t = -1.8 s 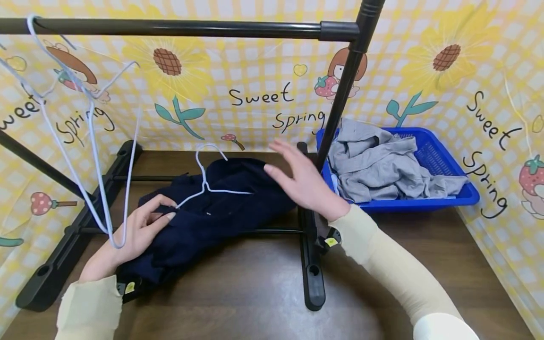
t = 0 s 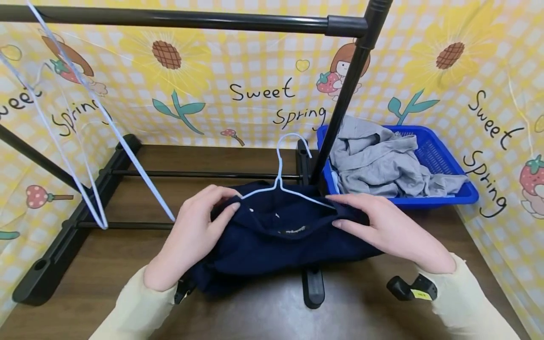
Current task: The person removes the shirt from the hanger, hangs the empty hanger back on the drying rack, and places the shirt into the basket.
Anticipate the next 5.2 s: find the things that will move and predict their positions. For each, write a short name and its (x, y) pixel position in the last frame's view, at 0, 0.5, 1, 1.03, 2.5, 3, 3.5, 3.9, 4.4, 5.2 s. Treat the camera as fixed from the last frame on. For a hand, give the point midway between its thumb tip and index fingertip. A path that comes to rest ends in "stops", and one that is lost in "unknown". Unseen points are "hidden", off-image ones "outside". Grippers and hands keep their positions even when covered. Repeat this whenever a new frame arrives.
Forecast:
navy blue shirt: (276, 241) (270, 234) (274, 234) (273, 234) (277, 230) (279, 235) (279, 240) (283, 237) (285, 232) (282, 230)
light blue wire hanger: (279, 186) (280, 179) (284, 182) (286, 183) (284, 178) (288, 182) (303, 188) (305, 182) (319, 178) (330, 174)
left hand: (231, 202) (233, 193) (235, 193) (235, 193) (228, 196) (235, 202) (248, 206) (241, 208) (231, 213) (223, 220)
right hand: (323, 210) (317, 197) (317, 201) (317, 202) (322, 194) (314, 193) (301, 193) (307, 188) (322, 183) (330, 180)

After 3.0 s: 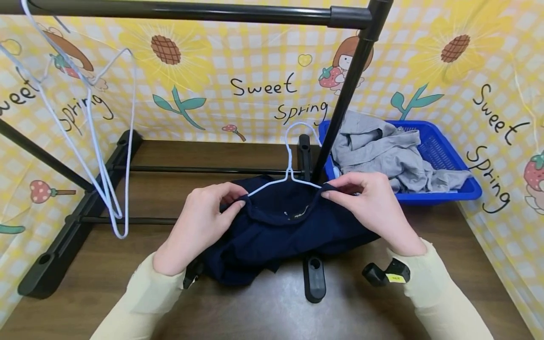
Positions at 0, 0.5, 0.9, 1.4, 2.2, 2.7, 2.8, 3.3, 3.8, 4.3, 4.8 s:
navy blue shirt: (280, 231) (280, 237) (285, 233) (287, 229) (283, 227) (286, 225) (287, 225) (288, 223) (287, 223) (287, 225) (292, 223)
light blue wire hanger: (289, 178) (305, 184) (306, 179) (321, 174) (331, 171) (334, 168) (335, 167) (338, 163) (337, 164) (336, 164) (343, 150)
left hand: (237, 199) (249, 203) (242, 205) (232, 209) (224, 217) (213, 225) (212, 223) (211, 210) (215, 206) (211, 213) (228, 215)
right hand: (315, 190) (303, 189) (309, 184) (323, 179) (332, 176) (336, 174) (337, 173) (339, 171) (337, 172) (337, 171) (344, 163)

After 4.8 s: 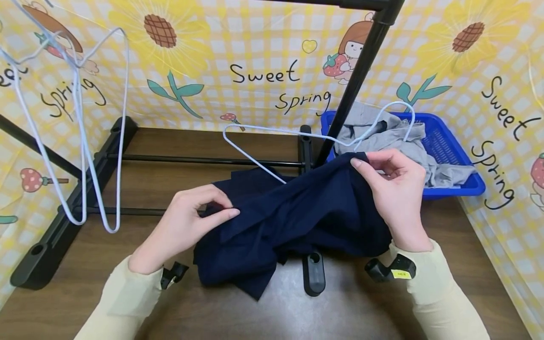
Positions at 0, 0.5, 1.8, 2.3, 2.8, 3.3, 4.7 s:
navy blue shirt: (293, 219) (285, 231) (272, 248) (268, 248) stops
light blue wire hanger: (348, 144) (317, 166) (261, 182) (234, 174) (206, 170) (175, 174) (86, 179)
left hand: (227, 210) (241, 178) (255, 170) (228, 157) (198, 154) (164, 158) (56, 166)
right hand: (349, 158) (321, 173) (277, 193) (283, 193) (287, 193) (296, 193) (295, 116)

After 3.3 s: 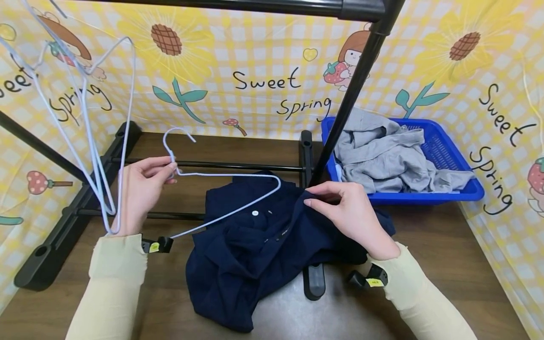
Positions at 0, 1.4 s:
light blue wire hanger: (178, 177) (92, 181)
left hand: (168, 161) (64, 168)
right hand: (297, 196) (296, 121)

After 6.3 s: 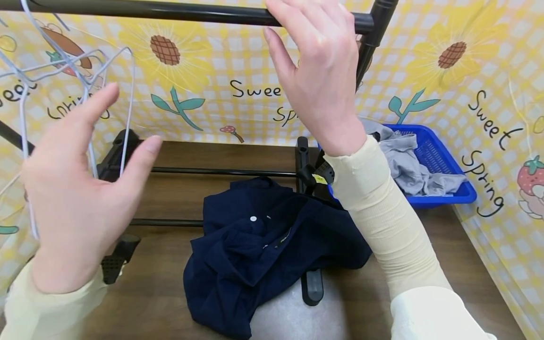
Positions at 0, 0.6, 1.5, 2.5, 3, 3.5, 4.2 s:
navy blue shirt: (264, 248) (264, 248) (267, 248) (270, 240) (311, 196) (450, 124) (383, 160)
left hand: (131, 117) (190, 160) (250, 242) (256, 230) (291, 198) (413, 131) (364, 172)
right hand: (257, 13) (262, 121) (286, 248) (279, 228) (330, 203) (456, 132) (376, 166)

